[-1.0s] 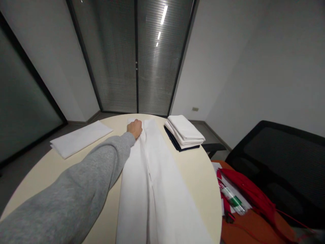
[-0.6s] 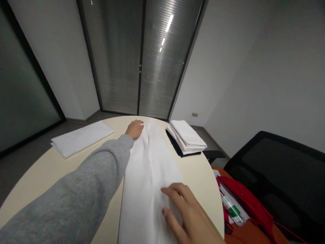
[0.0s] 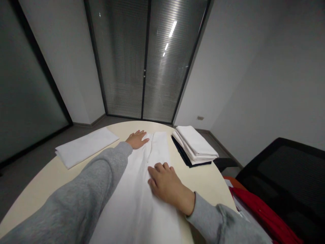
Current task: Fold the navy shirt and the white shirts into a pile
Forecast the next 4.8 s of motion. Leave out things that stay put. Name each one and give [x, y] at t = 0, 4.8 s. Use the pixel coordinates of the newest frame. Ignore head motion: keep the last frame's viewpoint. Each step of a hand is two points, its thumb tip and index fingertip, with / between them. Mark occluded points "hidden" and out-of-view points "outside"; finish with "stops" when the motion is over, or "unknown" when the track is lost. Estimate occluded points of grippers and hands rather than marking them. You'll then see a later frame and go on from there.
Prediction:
white button-up shirt: [142, 183] [154, 202]
left hand: [148, 139]/[147, 133] [161, 137]/[163, 135]

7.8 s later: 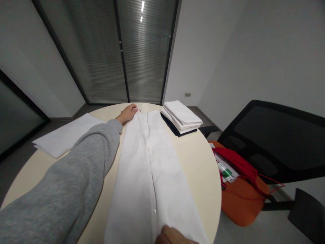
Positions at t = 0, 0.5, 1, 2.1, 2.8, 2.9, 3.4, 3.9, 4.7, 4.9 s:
white button-up shirt: hidden [149, 170] [148, 171] [139, 157] [139, 152] [140, 149] [137, 147] stops

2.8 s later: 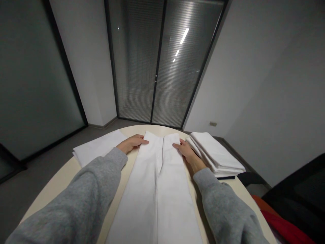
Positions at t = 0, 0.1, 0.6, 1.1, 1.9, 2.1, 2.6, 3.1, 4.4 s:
white button-up shirt: [156, 186] [158, 182] [156, 180] [155, 182] [155, 182] [155, 180] [156, 176] [156, 185] [155, 215]
left hand: [150, 145]/[150, 143] [151, 144]/[151, 142] [151, 140]/[150, 135] [148, 153]/[148, 142] [150, 144]/[150, 136] [149, 140]/[150, 132] [153, 135]/[154, 131] [150, 142]/[151, 136] [151, 187]/[159, 177]
right hand: [171, 144]/[172, 142] [172, 142]/[173, 140] [171, 152]/[173, 145] [174, 151]/[174, 143] [172, 152]/[170, 147] [171, 150]/[170, 143] [172, 145]/[170, 140] [177, 152]/[175, 148] [178, 194]/[168, 184]

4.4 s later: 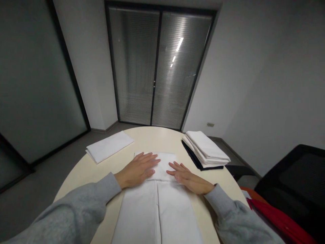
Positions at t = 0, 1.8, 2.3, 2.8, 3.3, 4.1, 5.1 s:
white button-up shirt: [156, 193] [150, 220] [150, 221] [145, 221] [148, 209] [149, 215] [148, 221]
left hand: [153, 172]/[159, 166] outside outside [90, 233]/outside [128, 169]/[126, 163] [131, 169]/[130, 157] [138, 183]/[142, 166]

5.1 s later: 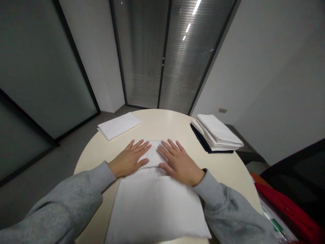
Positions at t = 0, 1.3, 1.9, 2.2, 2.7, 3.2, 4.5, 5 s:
white button-up shirt: [156, 190] [158, 184] [157, 178] [158, 178] [156, 174] [155, 176] [155, 171] [154, 187]
left hand: [148, 160]/[150, 145] [127, 192]/[132, 186] [159, 221]/[166, 205] unknown
right hand: [163, 164]/[160, 148] [192, 195]/[188, 192] [167, 207]/[161, 193] [177, 213]/[172, 189] [187, 172]/[184, 174] [184, 170]/[179, 171] [157, 144]/[156, 140] [164, 199]/[161, 199]

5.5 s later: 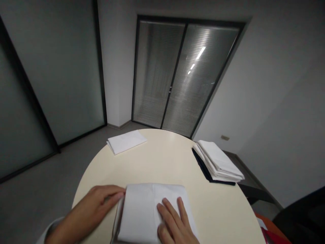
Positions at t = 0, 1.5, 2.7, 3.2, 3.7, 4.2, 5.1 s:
white button-up shirt: [151, 213] [161, 210] [165, 214] [164, 208] [161, 211] [157, 210] [152, 205]
left hand: [121, 186]/[123, 186] [159, 209]/[166, 188] [144, 210]/[156, 208] [157, 227]/[167, 217] [160, 223]/[164, 220] [156, 228]/[173, 225] [139, 173]/[138, 177]
right hand: [162, 225]/[163, 231] [169, 199]/[168, 183] outside/[182, 227] outside/[188, 217] [193, 213]/[186, 200] [194, 206]/[187, 205] [148, 206]/[145, 184]

